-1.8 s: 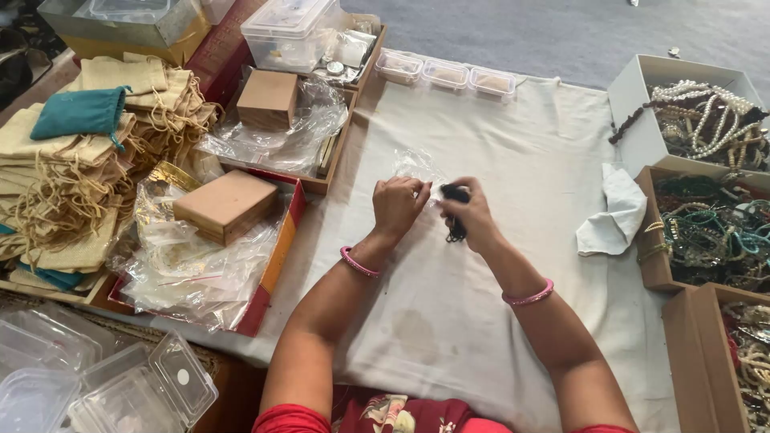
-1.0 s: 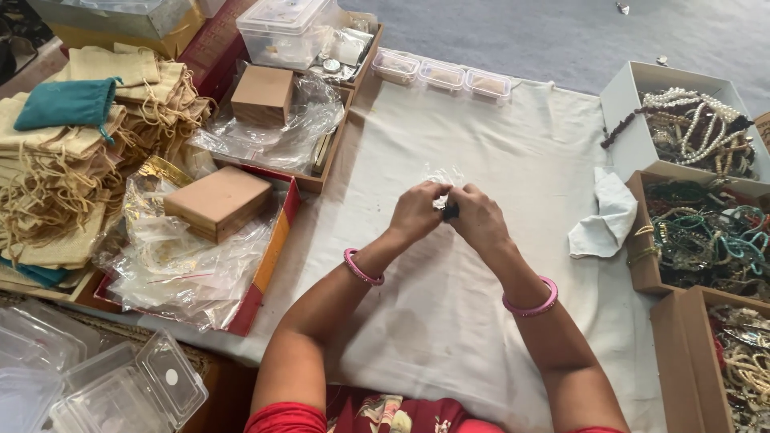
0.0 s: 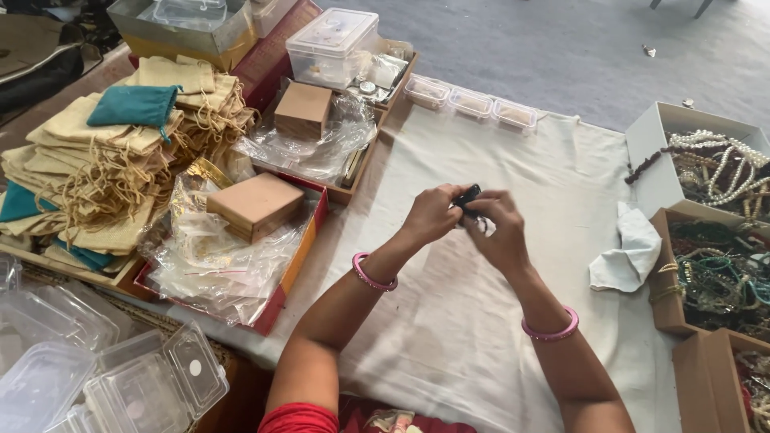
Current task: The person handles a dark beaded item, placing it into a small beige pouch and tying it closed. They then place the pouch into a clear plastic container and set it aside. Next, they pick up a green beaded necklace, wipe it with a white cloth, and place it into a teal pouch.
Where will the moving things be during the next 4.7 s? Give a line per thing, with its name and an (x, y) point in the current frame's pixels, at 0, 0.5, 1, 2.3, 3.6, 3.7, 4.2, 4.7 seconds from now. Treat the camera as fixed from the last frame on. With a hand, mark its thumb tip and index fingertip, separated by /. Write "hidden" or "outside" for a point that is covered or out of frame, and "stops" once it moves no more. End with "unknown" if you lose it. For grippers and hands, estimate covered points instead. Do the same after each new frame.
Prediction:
dark beaded necklace: (467, 200) (467, 212) (480, 231) (478, 226) (457, 214) (457, 221) (470, 222) (450, 201)
small clear plastic bag: (467, 210) (467, 214) (476, 231) (477, 230) (471, 213) (470, 218) (486, 214) (455, 196)
left hand: (457, 207)/(469, 188) (458, 202)/(469, 190) (467, 204)/(478, 195) (469, 214)/(485, 201) (443, 192)/(445, 191) (448, 195)/(445, 194) (460, 237)/(476, 196) (453, 199)/(456, 184)
right hand: (463, 218)/(470, 204) (454, 229)/(463, 227) (466, 245)/(470, 219) (464, 265)/(464, 234) (488, 218)/(488, 215) (491, 215)/(494, 210) (514, 196)/(508, 189) (431, 179)/(435, 162)

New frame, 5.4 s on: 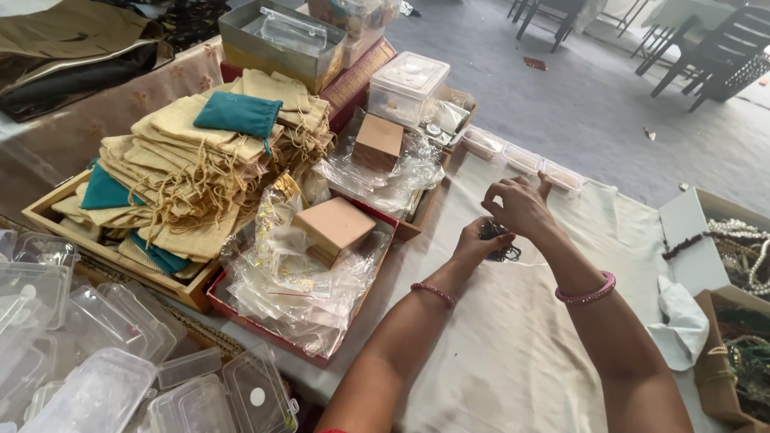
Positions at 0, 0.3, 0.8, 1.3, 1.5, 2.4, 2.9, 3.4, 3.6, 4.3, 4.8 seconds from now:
dark beaded necklace: (497, 239) (494, 236) (485, 236) (490, 244) (495, 247) (485, 256) (493, 262) (507, 265) (490, 261) stops
small clear plastic bag: (500, 236) (502, 234) (504, 225) (506, 235) (505, 240) (498, 252) (506, 254) (523, 255) (506, 253) (503, 259) (508, 262)
left hand: (514, 236)/(505, 226) (507, 228)/(503, 222) (474, 209)/(482, 215) (472, 215)/(489, 219) (472, 215)/(491, 215) (493, 239)/(487, 235) (491, 236)/(490, 239) (501, 245)/(508, 237) (495, 244)/(498, 237) (483, 231)/(478, 235) (493, 238)/(493, 239)
right hand: (482, 205)/(487, 201) (493, 200)/(508, 174) (531, 241)/(535, 227) (532, 228)/(533, 226) (529, 223)/(531, 221) (522, 256)/(531, 243) (531, 247)/(537, 242) (534, 249)/(532, 246) (542, 246)/(567, 237) (525, 254)/(527, 250) (527, 257)/(538, 233)

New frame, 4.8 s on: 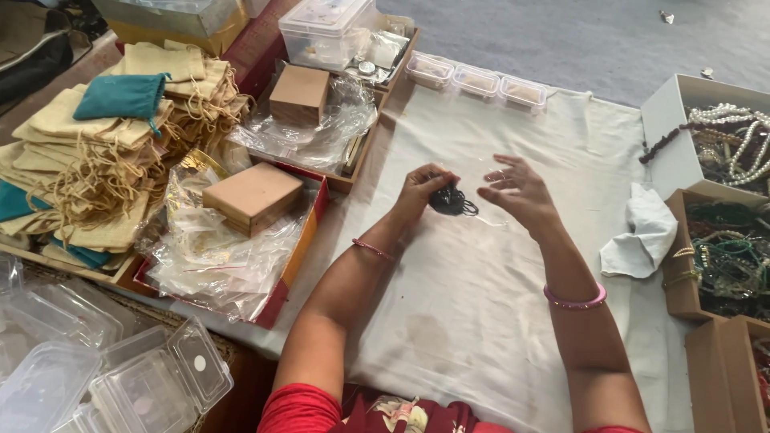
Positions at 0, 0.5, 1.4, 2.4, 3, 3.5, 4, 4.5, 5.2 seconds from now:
dark beaded necklace: (450, 201) (446, 194) (460, 189) (454, 200) (454, 200) (455, 203) (459, 204) (456, 202) (458, 180)
small clear plastic bag: (468, 198) (463, 191) (471, 178) (470, 194) (470, 197) (473, 203) (477, 204) (474, 200) (477, 169)
left hand: (449, 176)/(450, 177) (441, 172)/(449, 169) (444, 173)/(443, 157) (455, 186)/(458, 176) (450, 183)/(458, 171) (453, 185)/(461, 176) (456, 189)/(463, 172) (450, 180)/(460, 176) (454, 185)/(443, 147)
right hand: (481, 190)/(491, 162) (488, 182)/(483, 184) (488, 184)/(490, 184) (505, 181)/(502, 176) (496, 192)/(493, 179) (493, 194)/(494, 185) (502, 190)/(504, 182) (505, 190)/(507, 186) (480, 185)/(475, 178)

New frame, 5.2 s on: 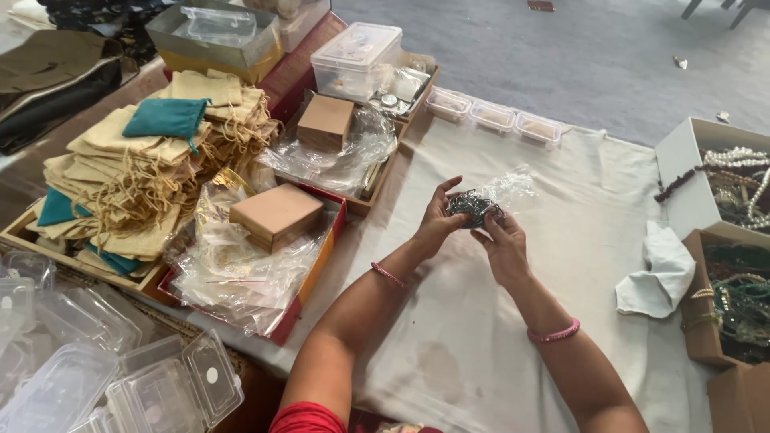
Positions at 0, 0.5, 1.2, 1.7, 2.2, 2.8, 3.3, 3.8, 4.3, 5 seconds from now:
dark beaded necklace: (470, 209) (478, 223) (477, 230) (480, 237) (482, 233) (476, 233) (475, 231) (466, 222) (469, 220) (481, 225)
small clear plastic bag: (490, 200) (487, 207) (487, 216) (495, 222) (494, 217) (488, 226) (481, 224) (474, 215) (475, 213) (481, 223)
left hand: (467, 214)/(457, 177) (480, 239)/(460, 178) (481, 245)/(490, 214) (474, 253)/(494, 227) (473, 251)/(491, 226) (477, 249)/(481, 230) (480, 243)/(484, 218) (478, 231)/(477, 214) (466, 219)/(463, 209) (481, 235)/(473, 212)
right hand: (492, 215)/(487, 209) (500, 216)/(501, 214) (498, 215)/(496, 211) (527, 212)/(515, 194) (525, 204)/(494, 202) (494, 225)/(492, 213) (496, 228)/(486, 213) (486, 227)/(475, 218) (471, 240)/(471, 218) (486, 229)/(490, 204)

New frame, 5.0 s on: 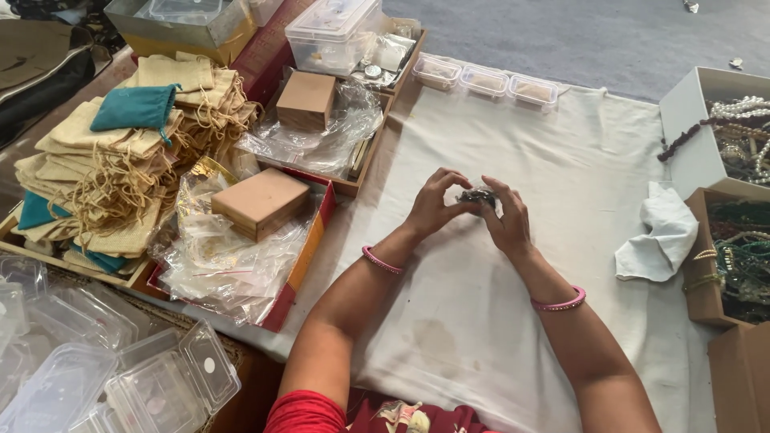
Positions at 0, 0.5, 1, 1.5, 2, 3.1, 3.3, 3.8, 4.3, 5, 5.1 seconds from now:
dark beaded necklace: (478, 198) (477, 202) (474, 203) (468, 205) (468, 204) (481, 214) (481, 215) (487, 216) (488, 216) (475, 206) (483, 197)
small clear plastic bag: (478, 197) (477, 200) (474, 200) (468, 203) (468, 202) (481, 214) (482, 213) (487, 216) (488, 215) (475, 205) (483, 196)
beige drawstring pouch: (174, 72) (174, 72) (174, 72) (174, 72) (174, 72) (194, 79) (197, 80) (222, 70) (159, 35) (448, 126) (448, 161)
beige drawstring pouch: hidden hidden hidden hidden hidden hidden hidden hidden (249, 128) (255, 170) (255, 170)
left hand: (478, 209)/(469, 186) (473, 194)/(469, 190) (469, 192)/(471, 184) (471, 193)/(471, 188) (465, 180)/(467, 183) (228, 101)/(214, 76) (219, 116)/(185, 84) (221, 53)/(219, 60) (161, 30)/(147, 30) (457, 117)/(439, 115) (466, 157)/(451, 151)
right hand: (483, 202)/(486, 177) (488, 194)/(484, 178) (479, 197)/(489, 187) (479, 201)/(485, 198) (470, 201)/(490, 172) (494, 202)/(493, 197) (496, 203)/(496, 199) (501, 205)/(498, 200) (502, 206)/(499, 200) (488, 196)/(489, 194) (497, 190)/(501, 188)

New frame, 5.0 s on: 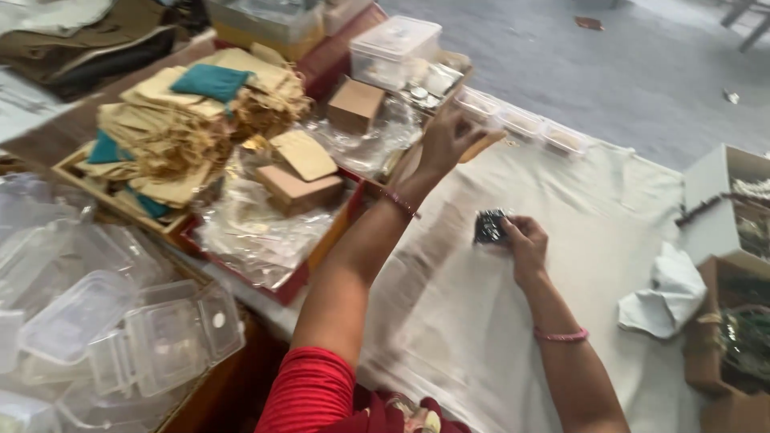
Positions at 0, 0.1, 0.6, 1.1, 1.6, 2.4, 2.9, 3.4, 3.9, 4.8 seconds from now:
dark beaded necklace: (491, 227) (500, 220) (508, 209) (486, 220) (476, 227) (487, 229) (494, 225) (478, 232) hidden hidden
small clear plastic bag: (491, 226) (500, 218) (509, 208) (489, 218) (478, 224) (488, 228) (495, 224) (478, 233) hidden hidden
beige drawstring pouch: (478, 144) (472, 177) (462, 188) (456, 189) (460, 190) (465, 184) (471, 195) (488, 202) (474, 196) (479, 197)
left hand: (487, 140)/(471, 135) (490, 178)/(476, 171) (468, 219)/(461, 215) (469, 210)/(463, 207) (464, 213)/(473, 201) (475, 223)/(494, 212) (484, 233)/(485, 220) (472, 225)/(471, 216) (474, 236)/(475, 213) (470, 220)/(467, 214)
right hand: (505, 219)/(506, 218) (514, 215)/(519, 214) (522, 215)/(534, 215) (494, 223)/(509, 213) (485, 228)/(491, 220) (495, 226)/(503, 226) (505, 222)/(513, 222) (485, 235)/(485, 230) (488, 215)/(488, 206) (470, 231)/(473, 208)

